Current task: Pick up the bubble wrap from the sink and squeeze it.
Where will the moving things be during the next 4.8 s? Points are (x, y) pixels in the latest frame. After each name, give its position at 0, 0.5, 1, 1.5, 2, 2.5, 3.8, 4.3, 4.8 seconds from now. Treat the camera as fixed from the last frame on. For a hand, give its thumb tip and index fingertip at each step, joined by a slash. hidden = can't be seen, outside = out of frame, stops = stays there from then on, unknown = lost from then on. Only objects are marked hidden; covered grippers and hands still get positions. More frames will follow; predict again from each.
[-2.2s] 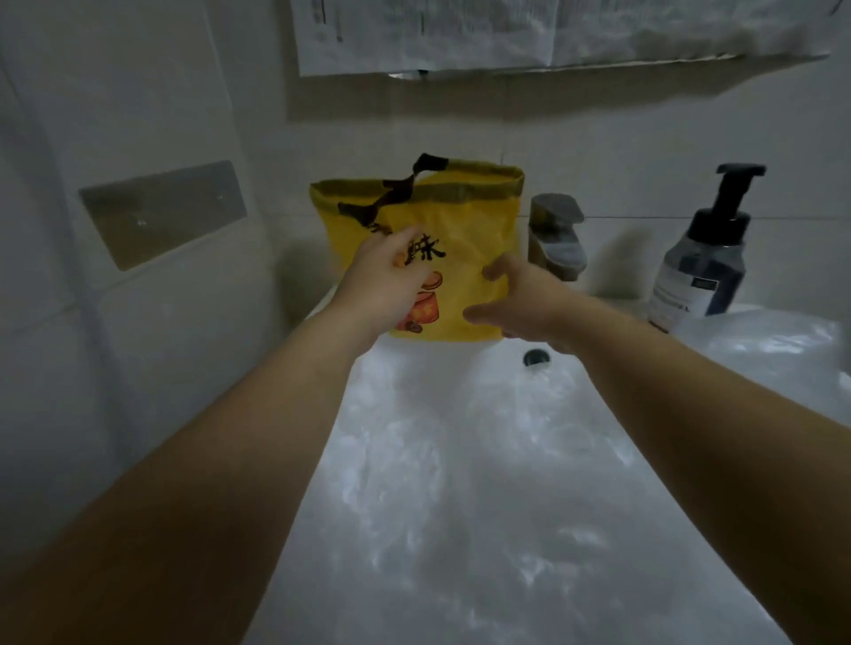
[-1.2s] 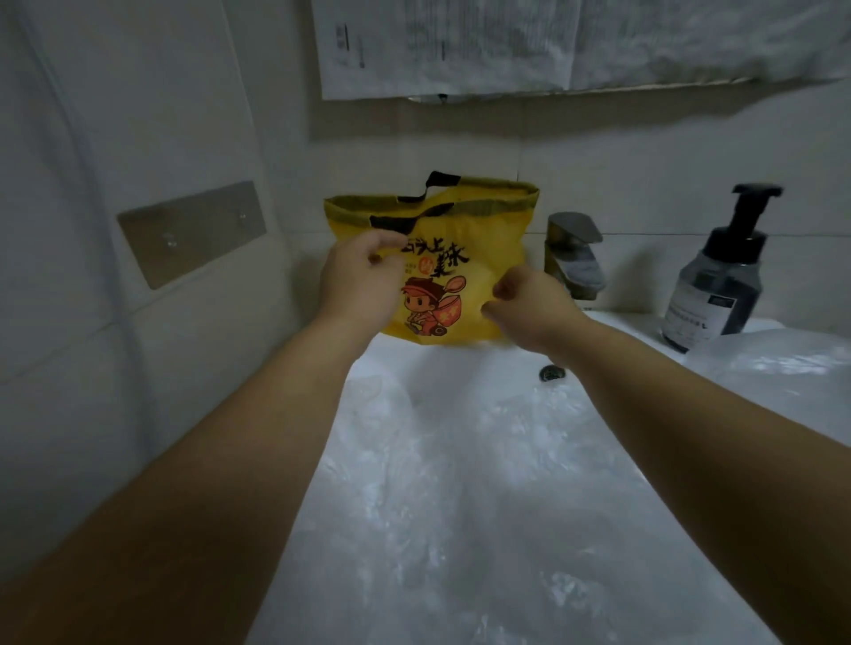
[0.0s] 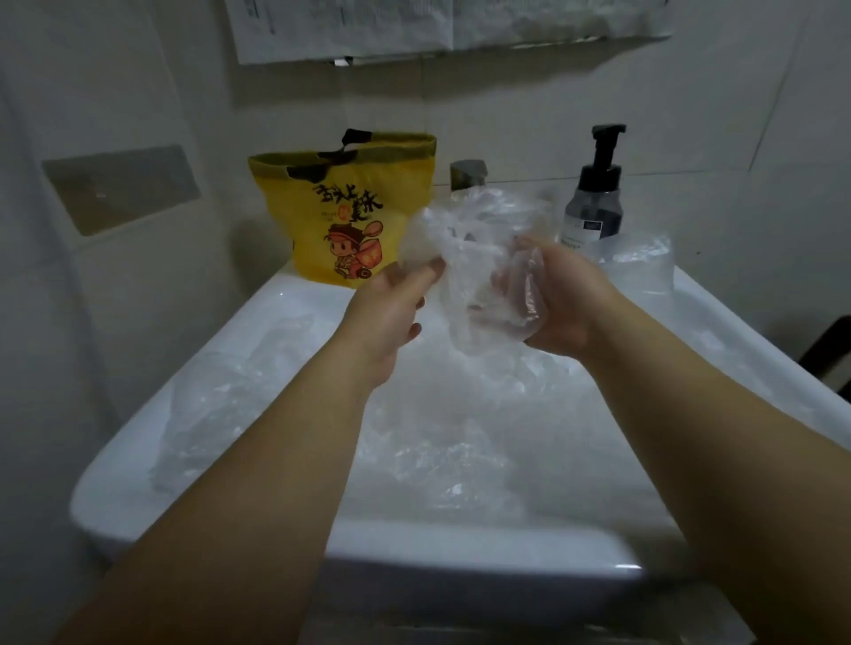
clear bubble wrap piece: (479, 269) (446, 301) (449, 315) (455, 321) (453, 329) (440, 268) (434, 275) (436, 284) (466, 332)
left hand: (441, 261)/(440, 258) (419, 281)/(423, 269) (429, 274)/(432, 280) (464, 289)/(458, 284) (417, 285)/(412, 271) (381, 305)/(382, 290) (375, 246)/(408, 235) (380, 260)/(395, 244) (400, 269)/(379, 242)
right hand: (500, 235)/(465, 244) (484, 256)/(485, 247) (461, 270)/(453, 281) (462, 268)/(468, 305) (488, 297)/(499, 293) (525, 300)/(508, 286) (502, 268)/(486, 270) (494, 247)/(471, 251) (501, 241)/(477, 264)

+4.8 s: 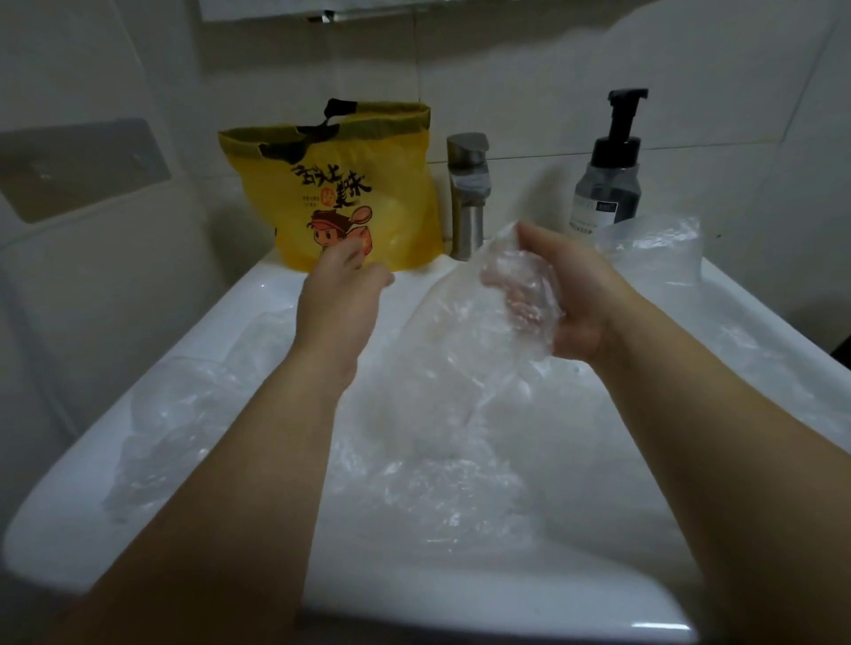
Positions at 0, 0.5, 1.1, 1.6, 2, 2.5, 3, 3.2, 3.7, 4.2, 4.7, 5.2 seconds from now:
clear bubble wrap piece: (465, 332) (420, 283) (431, 280) (434, 292) (454, 301) (457, 309) (463, 295) (470, 309) (472, 249) (501, 229) (478, 308) (445, 333)
left hand: (390, 259)/(367, 228) (400, 234)/(418, 241) (386, 235)/(421, 247) (356, 232)/(365, 249) (374, 247)/(374, 220) (392, 259)/(394, 256) (386, 248)/(343, 222) (454, 337)/(433, 294) (464, 323)/(458, 311) (470, 344)/(481, 332) (476, 385)/(479, 368) (445, 280)/(456, 289)
right hand: (505, 226)/(477, 254) (506, 201)/(457, 283) (460, 265)/(425, 270) (488, 245)/(471, 259) (515, 260)/(501, 230) (514, 257)/(513, 258) (516, 238)/(534, 210) (493, 257)/(522, 202) (456, 272)/(446, 270) (418, 305)/(394, 325) (496, 230)/(468, 247) (455, 293)/(439, 289)

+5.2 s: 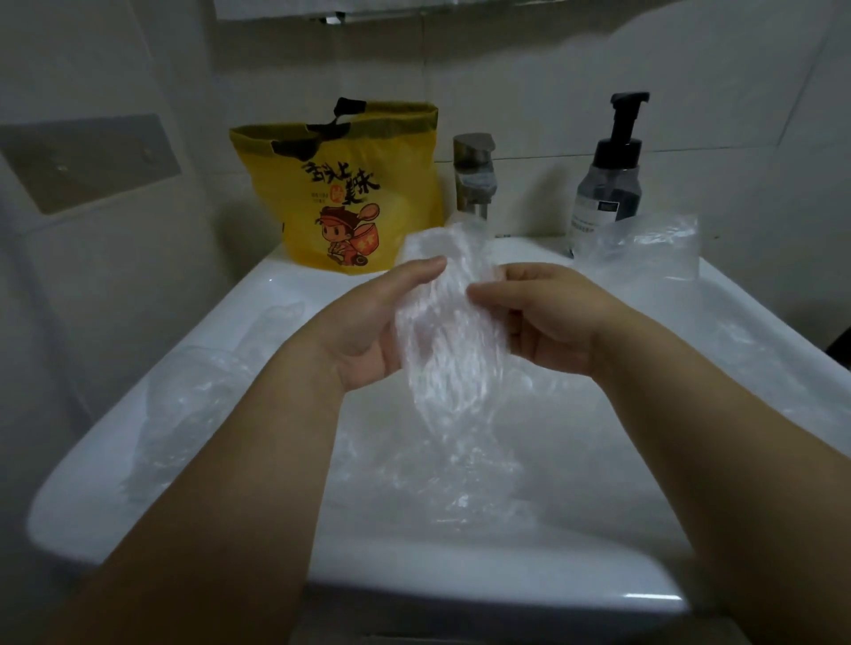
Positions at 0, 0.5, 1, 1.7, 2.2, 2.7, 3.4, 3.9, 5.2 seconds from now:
clear bubble wrap piece: (452, 326) (411, 307) (459, 287) (449, 331) (452, 296) (460, 293) (466, 297) (465, 283) (463, 298)
left hand: (454, 273)/(463, 284) (410, 300)/(421, 302) (453, 298)/(469, 273) (444, 279)/(458, 274) (476, 282)/(464, 273) (429, 301)/(439, 282) (427, 287)/(448, 287) (450, 297)/(441, 280) (446, 301)/(453, 292)
right hand: (462, 287)/(447, 283) (420, 353)/(397, 318) (441, 275)/(477, 274) (435, 330)/(463, 279) (461, 288)/(445, 285) (483, 292)/(467, 275) (507, 263)/(485, 282) (475, 284)/(471, 253) (485, 294)/(471, 292)

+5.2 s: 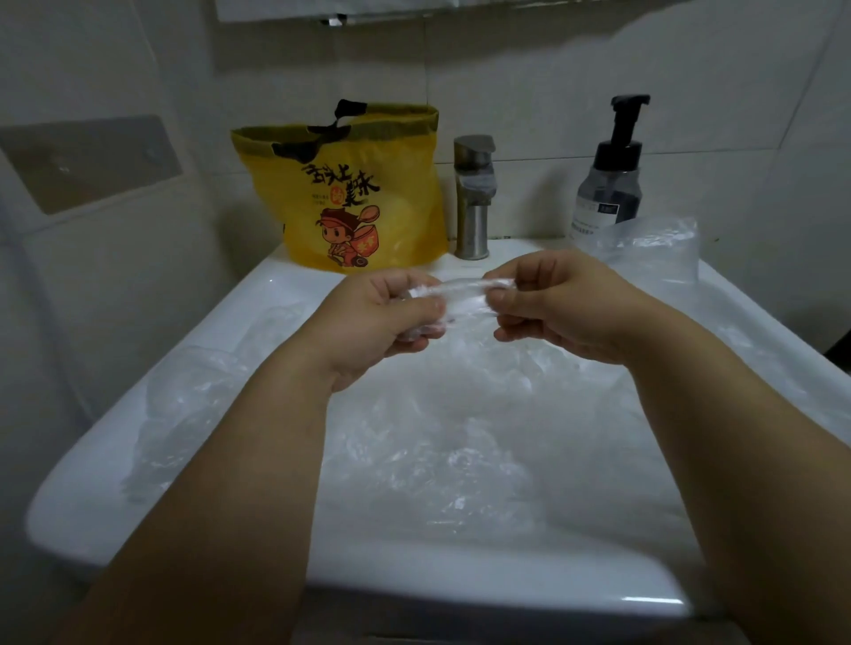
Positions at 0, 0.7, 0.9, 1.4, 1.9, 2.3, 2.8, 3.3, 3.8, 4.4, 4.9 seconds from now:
clear bubble wrap piece: (461, 299) (463, 316) (459, 304) (462, 289) (460, 295) (460, 294) (461, 280) (448, 279) (414, 275) stops
left hand: (444, 302)/(452, 294) (441, 327)/(457, 312) (437, 312)/(457, 296) (445, 304)/(459, 283) (431, 301)/(447, 294) (430, 297)/(446, 291) (432, 282)/(448, 275) (432, 278)/(442, 274) (485, 267)/(495, 286) (406, 225)/(403, 255) (393, 213)/(407, 265)
right hand: (483, 296)/(470, 294) (487, 306)/(475, 301) (486, 299)/(476, 294) (486, 287)/(474, 282) (489, 292)/(479, 284) (487, 293)/(476, 283) (496, 277)/(480, 269) (482, 295)/(476, 278) (442, 298)/(432, 312) stops

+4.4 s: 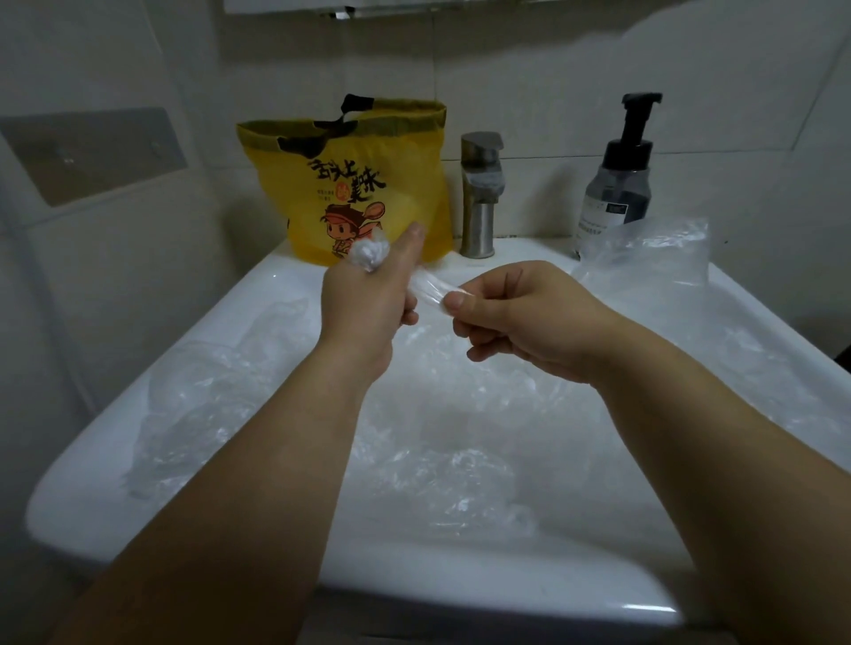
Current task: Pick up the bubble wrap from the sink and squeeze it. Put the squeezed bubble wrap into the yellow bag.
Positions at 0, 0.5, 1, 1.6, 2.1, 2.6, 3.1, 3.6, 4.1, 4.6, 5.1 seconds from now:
clear bubble wrap piece: (418, 279) (421, 277) (425, 283) (364, 158) hidden hidden hidden hidden hidden hidden hidden
clear bubble wrap piece: hidden hidden hidden hidden hidden (460, 354) (460, 354) (471, 297) (452, 297) (446, 291) (449, 309)
left hand: (413, 222)/(409, 253) (400, 210)/(413, 262) (386, 213)/(405, 268) (321, 144)/(336, 157) (239, 89)/(260, 108) (384, 253)/(392, 258) (405, 442)/(407, 408) (408, 224)/(418, 243) (377, 269)/(382, 287) (377, 265)/(384, 263) (390, 299)/(394, 288)
right hand: (441, 295)/(438, 312) (446, 295)/(443, 311) (455, 292)/(449, 304) (411, 159)/(400, 163) (381, 77)/(390, 24) (413, 224)/(412, 220) (459, 360)/(458, 337) (485, 258)/(466, 273) (523, 274)/(513, 276) (509, 276)/(496, 276) (498, 253)/(561, 197)

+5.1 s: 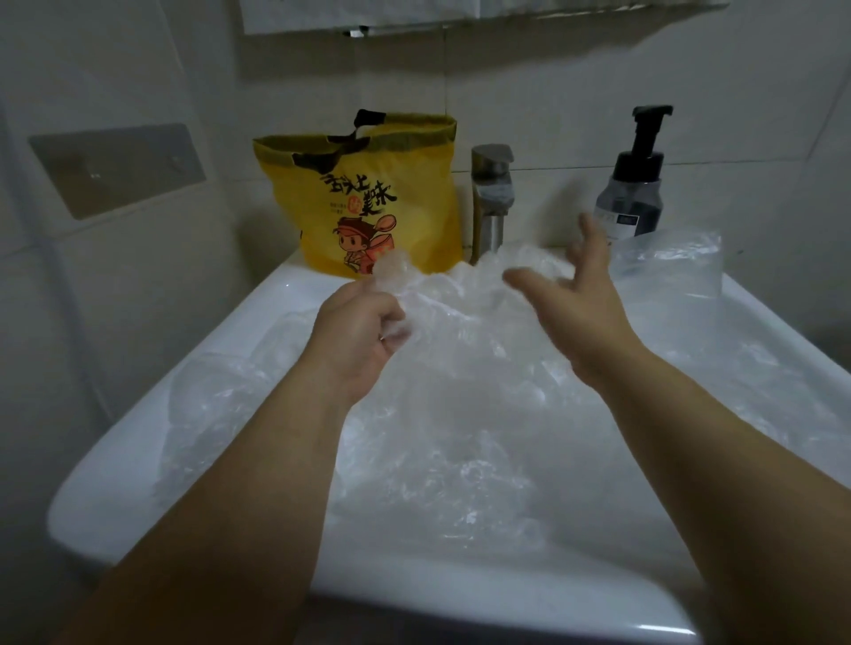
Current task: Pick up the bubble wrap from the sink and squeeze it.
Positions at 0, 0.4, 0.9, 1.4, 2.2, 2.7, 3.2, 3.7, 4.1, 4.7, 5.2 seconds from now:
clear bubble wrap piece: (459, 319) (439, 327) (467, 308) (487, 349) (457, 284) (455, 282) (476, 289) (478, 307) (457, 322) (467, 305) (440, 299)
left hand: (400, 309)/(404, 299) (407, 273)/(414, 270) (413, 268)/(411, 273) (469, 304)/(478, 295) (382, 260)/(396, 265) (371, 255)/(384, 276) (408, 257)/(430, 266) (383, 288)/(398, 263) (390, 297)/(390, 286) (400, 271)/(419, 294) (370, 263)/(386, 285)
right hand: (507, 265)/(571, 209) (474, 325)/(481, 326) (524, 263)/(518, 259) (480, 265)/(492, 309) (540, 239)/(537, 257) (535, 246)/(527, 261) (560, 236)/(536, 257) (565, 263)/(552, 235) (530, 294)/(530, 300) (551, 266)/(546, 262) (517, 298)/(518, 283)

